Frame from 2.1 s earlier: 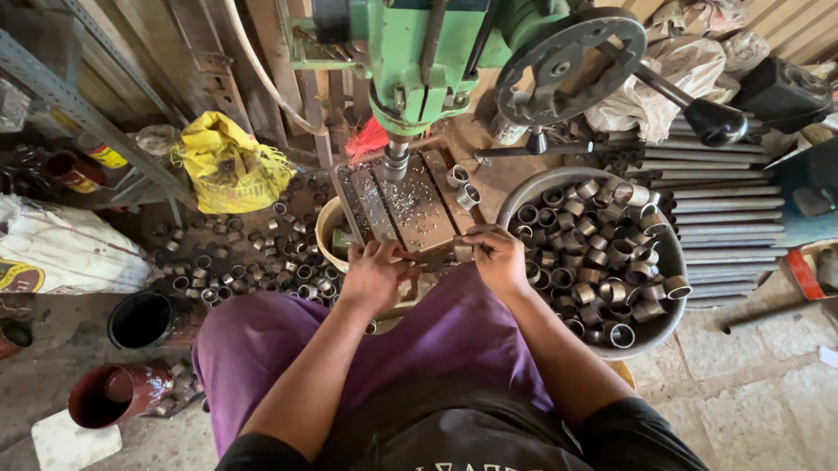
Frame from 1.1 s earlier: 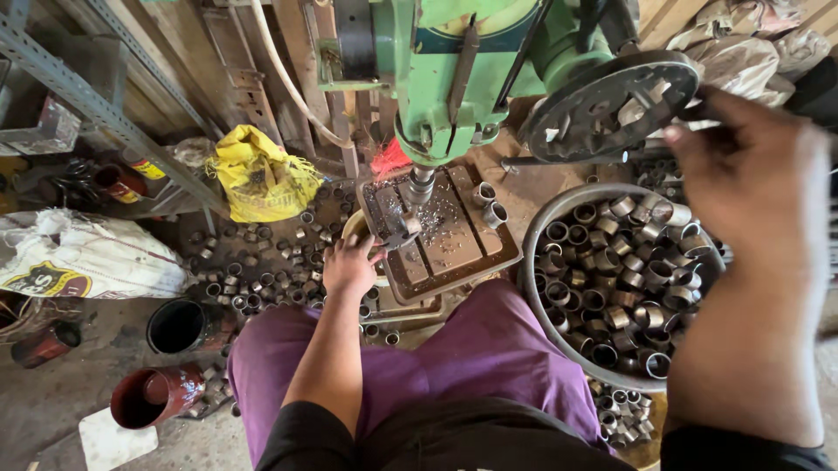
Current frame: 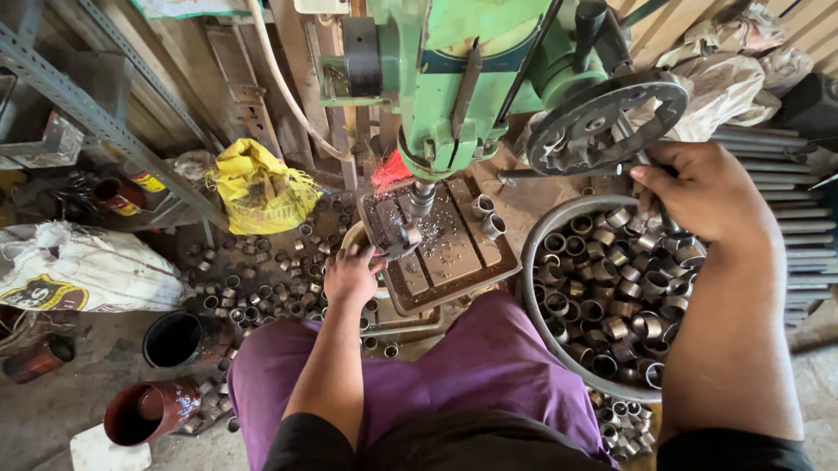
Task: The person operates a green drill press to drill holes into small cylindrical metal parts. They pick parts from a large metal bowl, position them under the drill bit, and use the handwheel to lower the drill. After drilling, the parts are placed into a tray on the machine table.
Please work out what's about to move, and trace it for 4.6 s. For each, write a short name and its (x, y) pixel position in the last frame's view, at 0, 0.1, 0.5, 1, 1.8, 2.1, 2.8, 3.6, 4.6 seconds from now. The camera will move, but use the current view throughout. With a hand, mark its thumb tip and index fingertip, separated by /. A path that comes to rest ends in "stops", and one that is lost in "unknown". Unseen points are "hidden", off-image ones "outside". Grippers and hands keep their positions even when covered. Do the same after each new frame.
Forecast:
right hand: (636, 174)/(633, 180) (635, 174)/(631, 178) (623, 173)/(619, 179) (603, 170)/(600, 175) (598, 169)/(596, 176) (597, 169)/(593, 169) (591, 166)/(584, 164) (590, 166)/(584, 172) (683, 69)/(657, 53)

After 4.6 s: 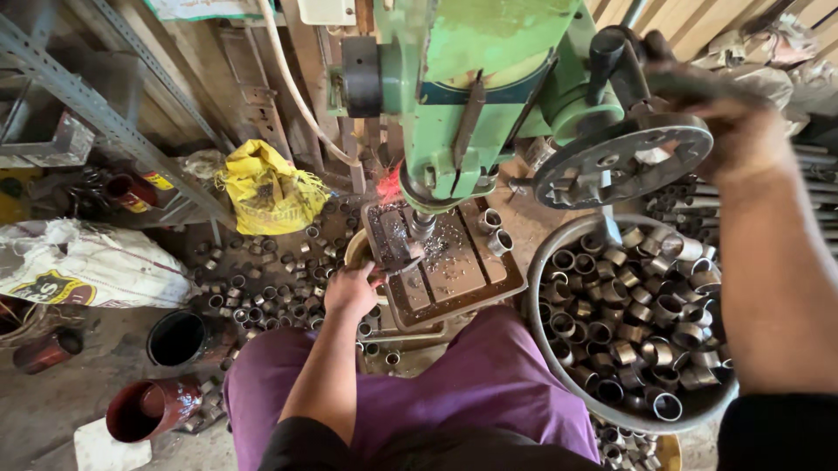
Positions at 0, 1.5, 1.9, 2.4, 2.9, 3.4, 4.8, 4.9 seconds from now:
drill press handwheel with feed handles: (623, 161) (595, 151) (601, 156) (601, 162) (618, 157) stops
red-handled pliers: (392, 267) (390, 272) (392, 270) (389, 279) (390, 308) (323, 276) (456, 321) (455, 324)
short metal sleeve: (415, 249) (412, 250) (412, 252) (411, 255) (415, 275) hidden hidden hidden
short metal sleeve: hidden hidden hidden hidden hidden hidden (520, 295) (503, 305)
left hand: (380, 281)/(373, 269) (379, 283)/(371, 268) (383, 284)/(372, 275) (385, 292)/(372, 282) (376, 336)/(393, 318) (321, 303)/(314, 291) (429, 343)/(442, 329) (432, 342)/(442, 321)
right hand: (699, 107)/(672, 89) (603, 199)/(603, 186) (680, 196)/(715, 165) (797, 209)/outside (668, 283)/(679, 266) (633, 316)/(652, 304) (512, 307)/(520, 280) (509, 312)/(517, 281)

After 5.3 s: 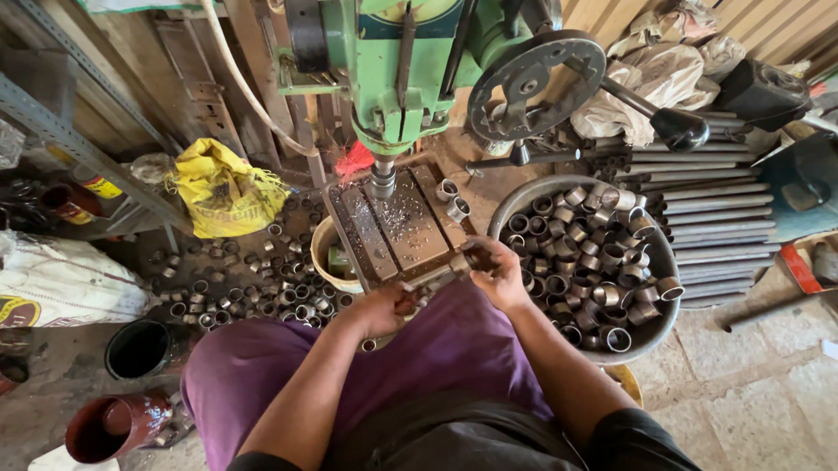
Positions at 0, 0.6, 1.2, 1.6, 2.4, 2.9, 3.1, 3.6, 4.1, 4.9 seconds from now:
drill press handwheel with feed handles: (536, 86) (536, 86) (532, 91) (555, 100) (549, 103) (545, 99) (539, 97) (534, 97) (538, 97) (544, 99)
red-handled pliers: (424, 285) (376, 264) (355, 243) (358, 241) stops
short metal sleeve: (460, 264) (402, 242) (377, 223) (379, 223) stops
left hand: (401, 321)/(406, 307) (361, 280)/(354, 254) (347, 249)/(338, 238) (351, 252)/(340, 239) (345, 256)/(340, 243) (351, 256)/(339, 242) stops
right hand: (475, 273)/(468, 240) (505, 243)/(503, 223) (672, 130)/(677, 109) (604, 152)/(613, 128) (550, 161)/(559, 172) (553, 154)/(562, 168) (553, 154)/(561, 169) (549, 152)/(557, 165) (545, 151)/(553, 166) outside

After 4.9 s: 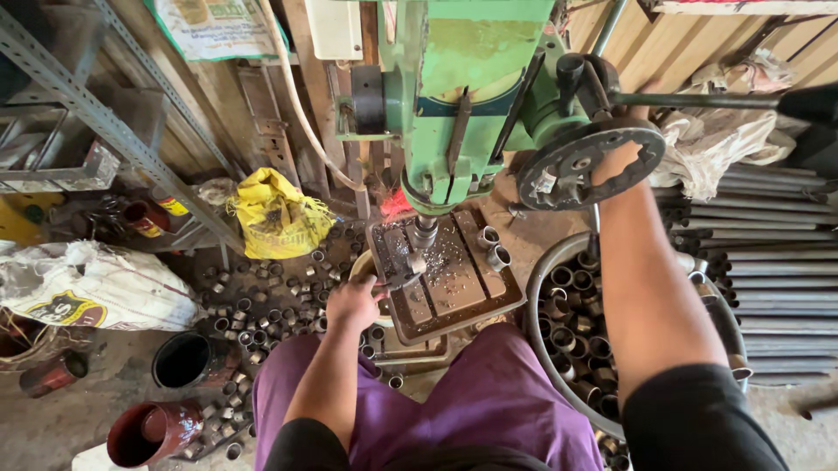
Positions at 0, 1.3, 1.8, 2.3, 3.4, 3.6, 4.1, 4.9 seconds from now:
red-handled pliers: (394, 281) (392, 283) (392, 285) (392, 285) (380, 280) (369, 279) (248, 319) (445, 324)
short metal sleeve: (416, 263) (415, 265) (415, 266) (414, 266) (400, 257) (391, 258) hidden hidden
left hand: (385, 293)/(374, 287) (380, 295)/(371, 291) (382, 295)/(373, 289) (380, 292)/(371, 290) (375, 296)/(359, 289) (353, 304)/(346, 285) (294, 332)/(271, 309) (422, 332)/(420, 316)
right hand: (613, 66)/(592, 62) (612, 223)/(617, 194) (609, 221)/(616, 192) (607, 225)/(615, 201) (830, 299)/outside (708, 335)/(719, 331) (641, 329)/(660, 323) (503, 301)/(492, 298)

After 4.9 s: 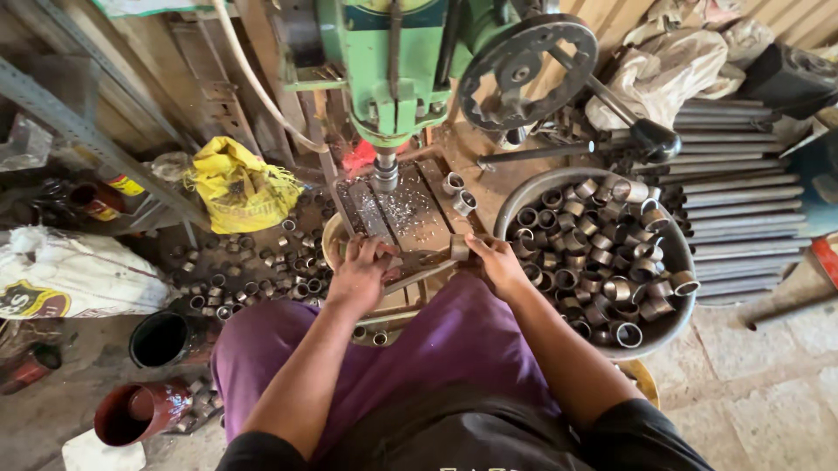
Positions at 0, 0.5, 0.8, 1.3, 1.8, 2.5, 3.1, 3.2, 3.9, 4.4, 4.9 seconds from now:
drill press handwheel with feed handles: (528, 72) (528, 72) (528, 72) (516, 69) (539, 85) (536, 83) (527, 81) (525, 80) (528, 83) (532, 84) (540, 89)
red-handled pliers: (416, 263) (406, 266) (376, 249) (363, 231) stops
short metal sleeve: (460, 247) (440, 247) (402, 233) (383, 212) stops
left hand: (395, 272)/(392, 258) (391, 274)/(389, 267) (363, 257)/(354, 245) (356, 240)/(347, 231) stops
right hand: (470, 235)/(461, 236) (446, 235)/(445, 244) (470, 226)/(473, 220) (603, 97)/(627, 65) (576, 146)/(572, 127) (550, 145)/(546, 146) (542, 140)/(541, 138) (541, 139)/(539, 137) (536, 136)/(537, 134) (535, 135)/(535, 137) (573, 58)/(544, 54)

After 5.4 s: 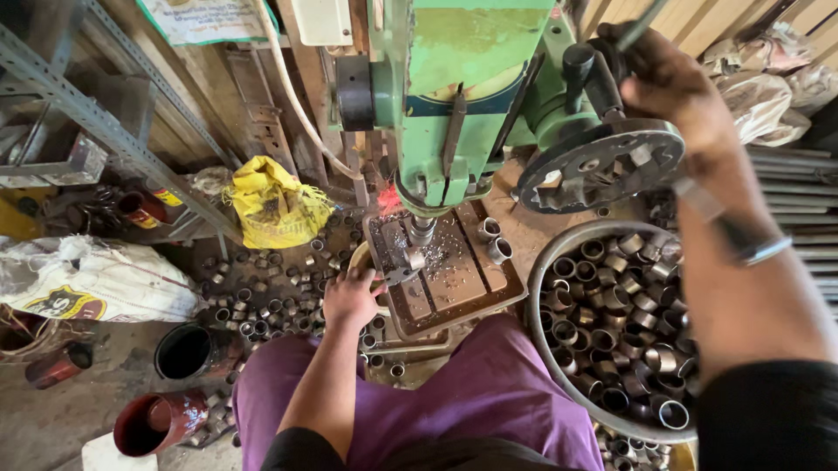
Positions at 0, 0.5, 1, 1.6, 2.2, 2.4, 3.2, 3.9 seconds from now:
red-handled pliers: (393, 277) (392, 276) (391, 277) (391, 278) (390, 281) (391, 278) (276, 317) (418, 311)
left hand: (384, 285)/(373, 277) (384, 286)/(373, 279) (383, 285)/(371, 279) (381, 288)/(371, 279) (386, 292)/(373, 285) (379, 293)/(370, 280) (312, 324)/(291, 313) (389, 341)/(404, 317)
right hand: (620, 92)/(605, 56) (608, 213)/(618, 199) (611, 204)/(629, 205) (607, 208)/(610, 195) (708, 229)/(832, 194) (730, 266)/outside (650, 264)/(656, 257) (540, 292)/(542, 292)

